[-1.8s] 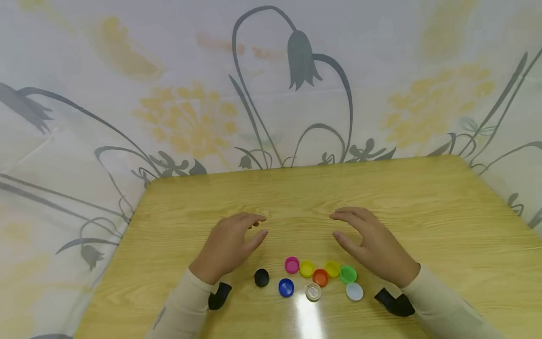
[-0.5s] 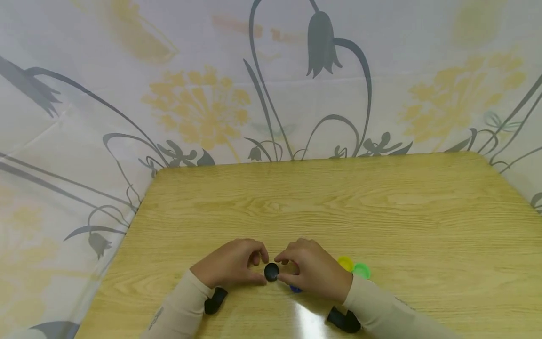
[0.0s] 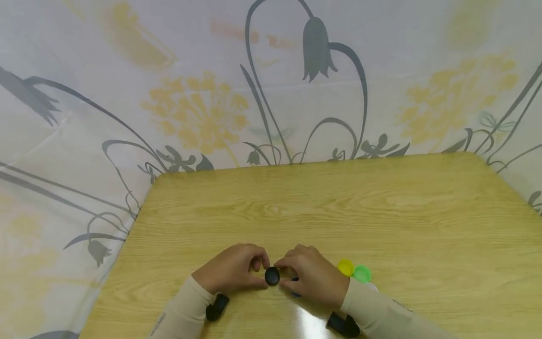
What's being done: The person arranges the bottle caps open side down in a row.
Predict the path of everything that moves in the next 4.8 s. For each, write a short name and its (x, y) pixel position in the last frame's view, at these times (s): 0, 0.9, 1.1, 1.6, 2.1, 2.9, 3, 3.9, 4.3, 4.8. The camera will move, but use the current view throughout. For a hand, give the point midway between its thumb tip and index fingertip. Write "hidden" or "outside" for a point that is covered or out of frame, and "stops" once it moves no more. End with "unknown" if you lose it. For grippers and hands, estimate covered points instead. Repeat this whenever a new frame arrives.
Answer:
black bottle cap: (272, 276) (274, 275) (275, 271) (274, 252) (272, 240) (272, 239) (272, 240) (268, 237) (269, 239) (271, 244)
left hand: (270, 277) (275, 278) (275, 274) (276, 255) (273, 242) (272, 242) (271, 242) (268, 236) (271, 240) (272, 245)
right hand: (279, 276) (279, 274) (279, 271) (278, 252) (276, 240) (276, 237) (276, 238) (272, 236) (274, 236) (274, 245)

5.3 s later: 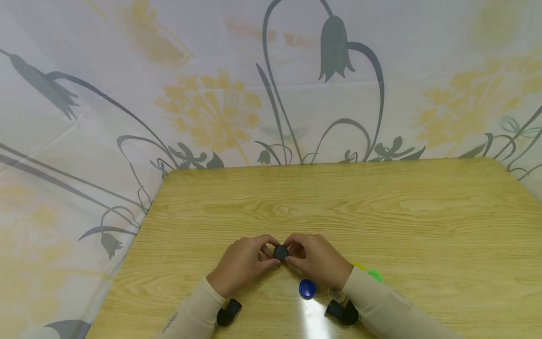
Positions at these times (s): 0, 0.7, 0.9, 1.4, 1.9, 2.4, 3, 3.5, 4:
left hand: (283, 254) (282, 254) (281, 255) (281, 256) (281, 251) (280, 249) (293, 261) (299, 282) (302, 288)
right hand: (285, 254) (285, 253) (284, 254) (285, 256) (286, 251) (289, 247) (310, 274) (311, 289) (312, 291)

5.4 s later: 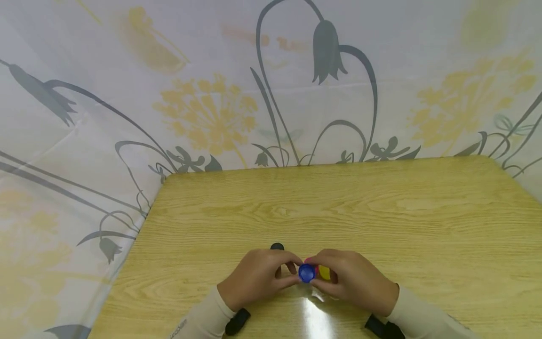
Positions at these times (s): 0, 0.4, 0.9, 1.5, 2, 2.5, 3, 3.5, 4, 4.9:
blue bottle cap: (307, 273) (306, 267) (306, 263) (303, 256) (304, 255) (296, 246) stops
left hand: (305, 272) (305, 267) (305, 264) (305, 258) (303, 255) (297, 248) stops
right hand: (308, 273) (308, 266) (309, 261) (311, 259) (308, 258) (299, 248) (297, 248) (295, 251) (297, 252) (303, 252)

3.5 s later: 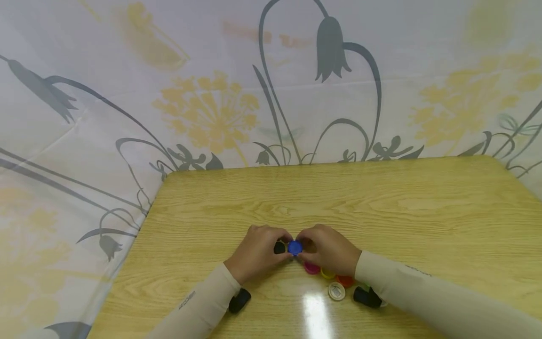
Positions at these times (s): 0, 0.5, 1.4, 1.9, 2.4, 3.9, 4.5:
left hand: (296, 248) (296, 250) (295, 248) (301, 257) (305, 270) (312, 267) (312, 261)
right hand: (297, 250) (298, 251) (304, 251) (312, 265) (314, 274) (313, 265) (312, 260)

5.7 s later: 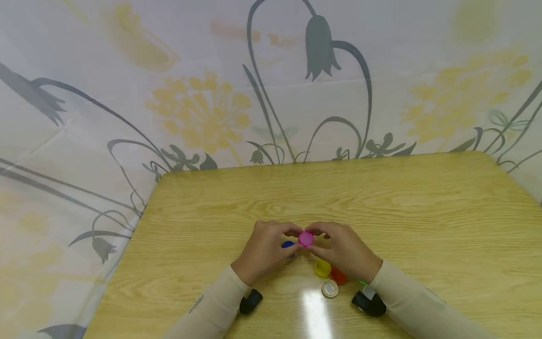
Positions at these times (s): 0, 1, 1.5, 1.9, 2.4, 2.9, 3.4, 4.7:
yellow bottle cap: (323, 268) (323, 268) (323, 268) (323, 268) (323, 268) (323, 269) (327, 259) (324, 254)
left hand: (307, 240) (307, 246) (308, 246) (307, 246) (306, 246) (310, 248) (319, 256) (323, 256)
right hand: (306, 240) (306, 248) (307, 248) (309, 245) (322, 262) (324, 269) (326, 261) (329, 253)

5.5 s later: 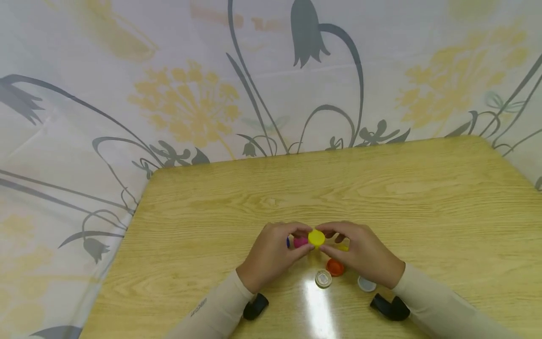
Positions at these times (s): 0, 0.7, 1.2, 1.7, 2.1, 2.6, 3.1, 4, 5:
white and gold bottle cap: (324, 279) (324, 279) (324, 279) (324, 279) (324, 279) (324, 279) (324, 279) (322, 279) (323, 264)
left hand: (316, 239) (319, 236) (320, 237) (319, 237) (319, 238) (318, 236) (320, 229) (312, 273) (321, 267)
right hand: (320, 239) (321, 238) (321, 240) (321, 241) (322, 242) (323, 247) (325, 272) (323, 279) (325, 267)

